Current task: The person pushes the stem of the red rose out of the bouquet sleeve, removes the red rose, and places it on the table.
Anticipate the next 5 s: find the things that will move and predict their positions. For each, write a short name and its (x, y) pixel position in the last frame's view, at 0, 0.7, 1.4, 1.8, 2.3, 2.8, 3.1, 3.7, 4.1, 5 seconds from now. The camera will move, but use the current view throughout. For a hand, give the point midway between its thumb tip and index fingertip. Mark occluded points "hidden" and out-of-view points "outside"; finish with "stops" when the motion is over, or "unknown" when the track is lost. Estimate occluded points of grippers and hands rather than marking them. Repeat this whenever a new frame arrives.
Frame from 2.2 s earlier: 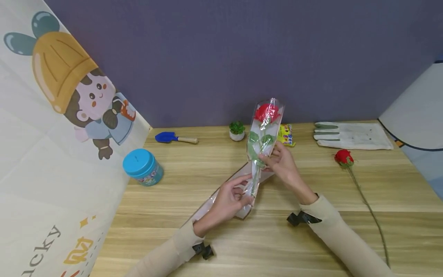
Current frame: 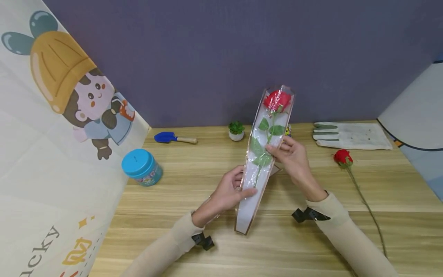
red rose with leafy green stem: (269, 139) (266, 142) (264, 142) (262, 139) (262, 136) (265, 134) (272, 128) (272, 129) stops
white and clear bouquet sleeve: (262, 159) (261, 161) (258, 162) (254, 165) (252, 166) (254, 163) (259, 163) (258, 166) stops
right hand: (272, 141) (269, 142) (266, 147) (259, 154) (256, 157) (259, 155) (267, 148) (268, 146) stops

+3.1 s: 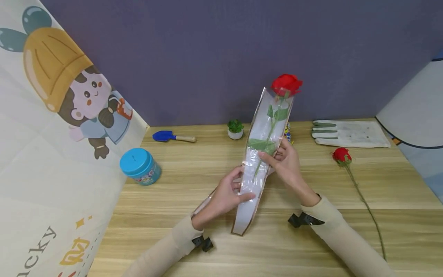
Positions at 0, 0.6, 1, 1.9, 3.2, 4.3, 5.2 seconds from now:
red rose with leafy green stem: (272, 126) (272, 128) (272, 129) (271, 130) (270, 128) (273, 119) (281, 115)
white and clear bouquet sleeve: (258, 162) (257, 165) (258, 166) (258, 168) stops
left hand: (255, 183) (257, 176) (258, 173) (258, 175) (255, 173) stops
right hand: (266, 146) (267, 145) (268, 145) (269, 143) (265, 151) (260, 159) (265, 153)

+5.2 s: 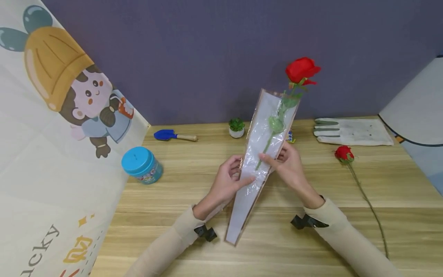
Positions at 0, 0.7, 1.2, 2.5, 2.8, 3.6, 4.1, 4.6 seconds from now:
red rose with leafy green stem: (282, 113) (273, 119) (271, 120) (277, 136) (283, 137) (288, 142) (291, 138) (313, 116)
white and clear bouquet sleeve: (256, 167) (254, 176) (253, 179) (249, 192) (249, 193) (248, 195) (248, 197) (238, 199)
left hand: (254, 169) (254, 165) (255, 167) (253, 183) (254, 184) (255, 187) (253, 189) (241, 193)
right hand: (266, 151) (263, 155) (263, 155) (302, 123) (303, 122) (303, 129) (310, 119) (331, 100)

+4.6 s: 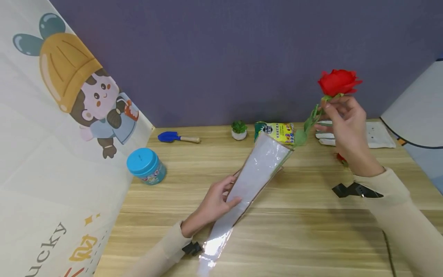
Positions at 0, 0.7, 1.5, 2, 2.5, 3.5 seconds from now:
red rose with leafy green stem: (314, 118) (363, 97) (336, 152) (328, 172) (324, 182) (321, 189)
white and clear bouquet sleeve: (240, 199) (217, 196) (199, 178) (199, 183) (197, 182) (196, 183)
left hand: (243, 193) (221, 187) (205, 167) (207, 174) (202, 171) (199, 169)
right hand: (331, 101) (394, 73) (348, 130) (332, 150) (324, 159) (322, 165)

